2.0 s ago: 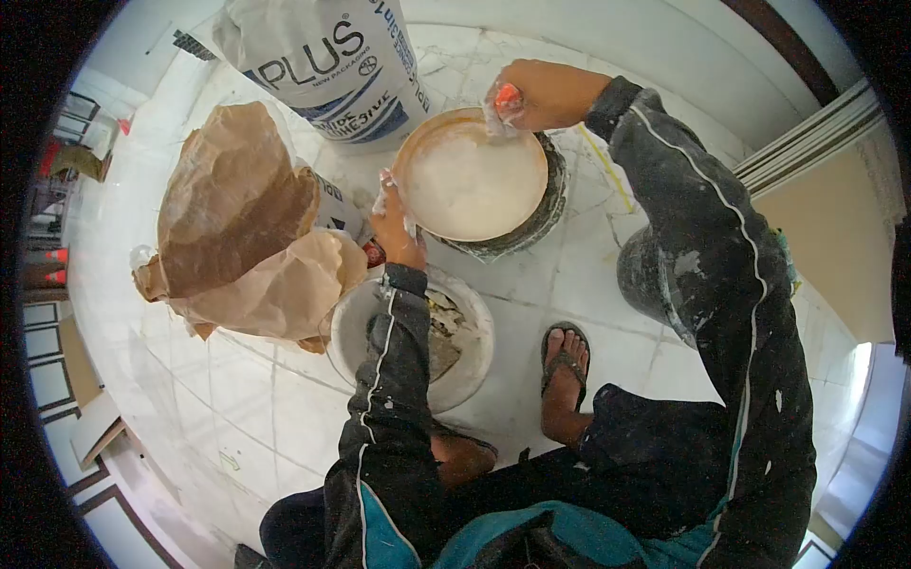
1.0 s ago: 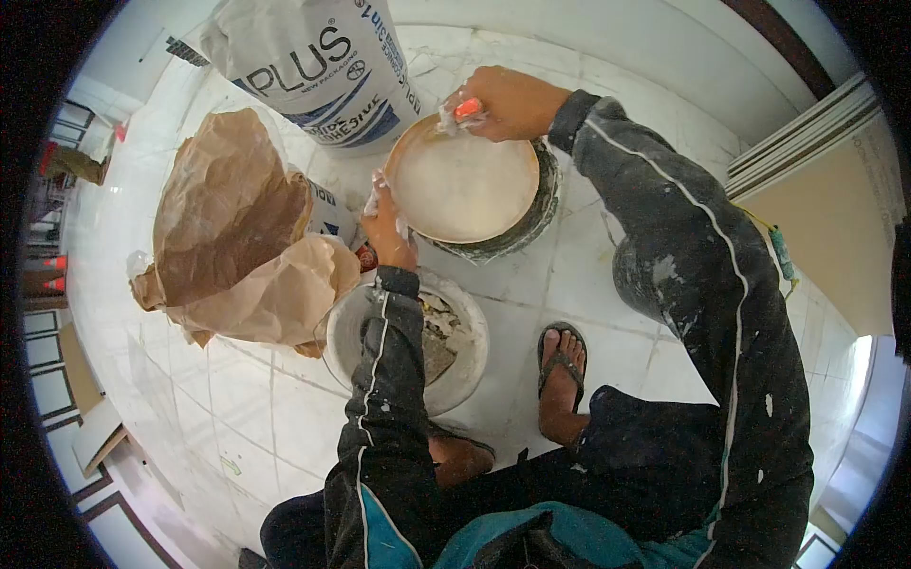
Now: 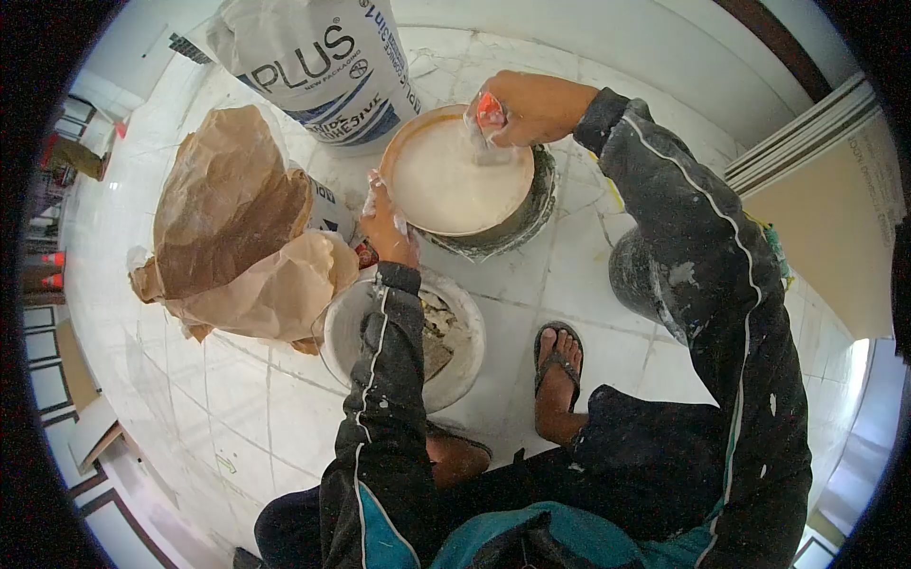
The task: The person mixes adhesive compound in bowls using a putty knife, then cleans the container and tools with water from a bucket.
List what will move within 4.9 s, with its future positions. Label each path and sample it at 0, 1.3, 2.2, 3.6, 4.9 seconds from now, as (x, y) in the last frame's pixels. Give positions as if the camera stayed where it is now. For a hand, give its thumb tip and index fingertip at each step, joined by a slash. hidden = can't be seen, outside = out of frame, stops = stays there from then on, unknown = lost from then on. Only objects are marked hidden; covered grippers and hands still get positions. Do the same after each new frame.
paintbrush with orange handle: (488, 128) (426, 115) (412, 142) (455, 106) (487, 122)
right hand: (492, 133)/(482, 115) (439, 135)/(420, 123) (423, 157)/(416, 141) (464, 113)/(457, 100) (499, 137)/(503, 127)

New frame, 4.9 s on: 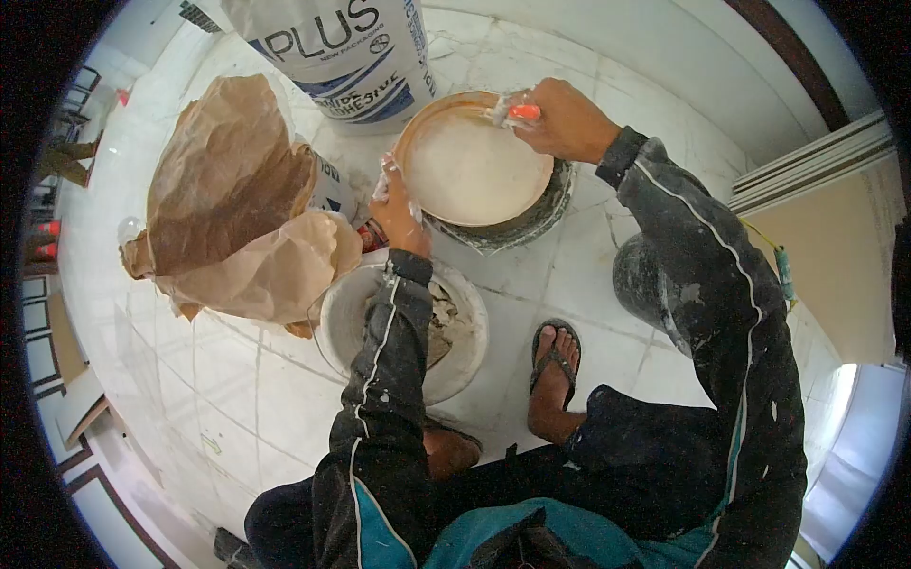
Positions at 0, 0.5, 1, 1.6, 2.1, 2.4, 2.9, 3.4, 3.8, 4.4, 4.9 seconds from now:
paintbrush with orange handle: (512, 112) (483, 158) (471, 97) (492, 162) (481, 90) (530, 143) (443, 145) (522, 106) (515, 152) (508, 105) (484, 140)
right hand: (524, 128)/(528, 119) (496, 172)/(503, 157) (480, 117)/(475, 103) (502, 175)/(503, 156) (487, 105)/(479, 93) (536, 156)/(526, 131) (450, 162)/(446, 148) (531, 117)/(514, 98) (521, 170)/(507, 148) (522, 119)/(509, 99) (494, 155)/(489, 130)

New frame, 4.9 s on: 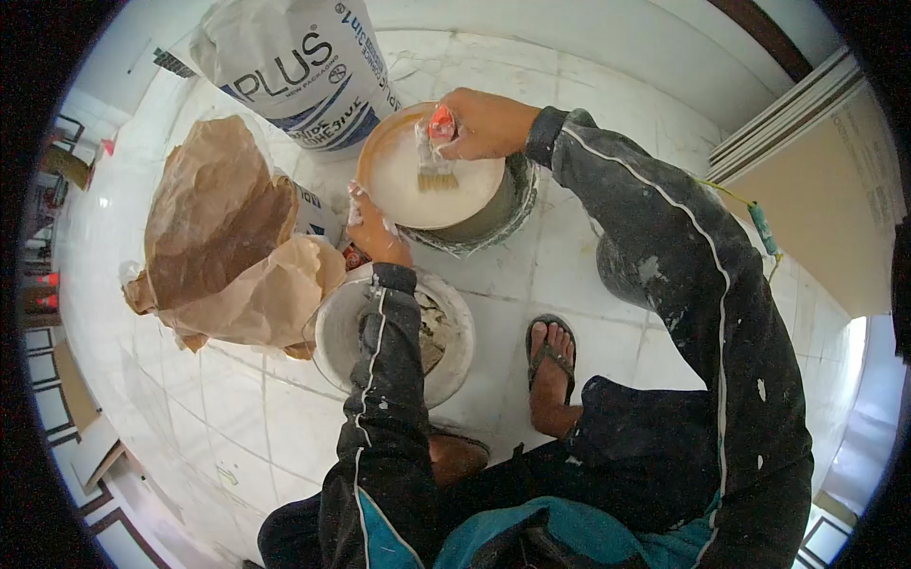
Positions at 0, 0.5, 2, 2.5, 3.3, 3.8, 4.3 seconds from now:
orange plastic bowl: (431, 166) (430, 167) (428, 167) (430, 165) (430, 141) (459, 179) (451, 175)
paintbrush with orange handle: (437, 148) (424, 170) (395, 127) (478, 147) (499, 137) (510, 137) (515, 102)
left hand: (355, 190)/(370, 180) (354, 188)/(372, 177) (352, 192)/(368, 180) (355, 189)/(374, 178) (397, 166)/(374, 139) (425, 158)/(421, 140) (385, 155)/(394, 159)
right hand: (447, 160)/(441, 138) (427, 176)/(419, 159) (404, 139)/(401, 126) (484, 156)/(489, 136) (503, 158)/(513, 148) (513, 150)/(519, 133) (520, 113)/(525, 109)

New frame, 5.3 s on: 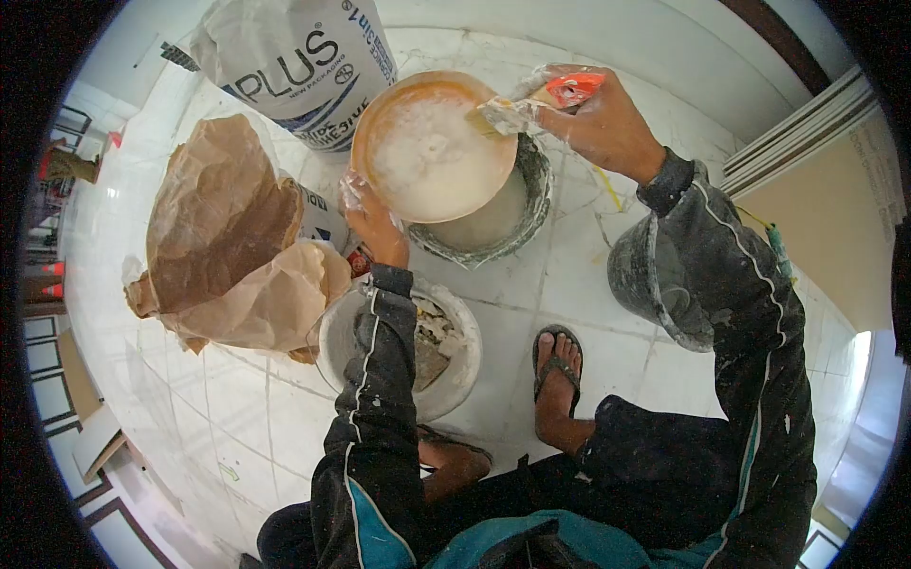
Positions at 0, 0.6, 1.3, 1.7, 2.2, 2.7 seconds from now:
orange plastic bowl: (434, 148) (434, 150) (453, 121) (458, 126) (502, 202) (504, 183)
paintbrush with orange handle: (530, 105) (530, 120) (510, 196) (511, 215) (531, 249) (563, 249)
left hand: (353, 180)/(366, 162) (391, 183)/(379, 155) (408, 172)/(371, 145) (401, 202)/(347, 154) (451, 221)/(452, 192) (429, 160)/(421, 125)
right hand: (536, 109)/(542, 102) (535, 142)/(533, 120) (528, 215)/(507, 198) (524, 231)/(505, 216) (545, 296)/(529, 270) (658, 311)/(651, 293)

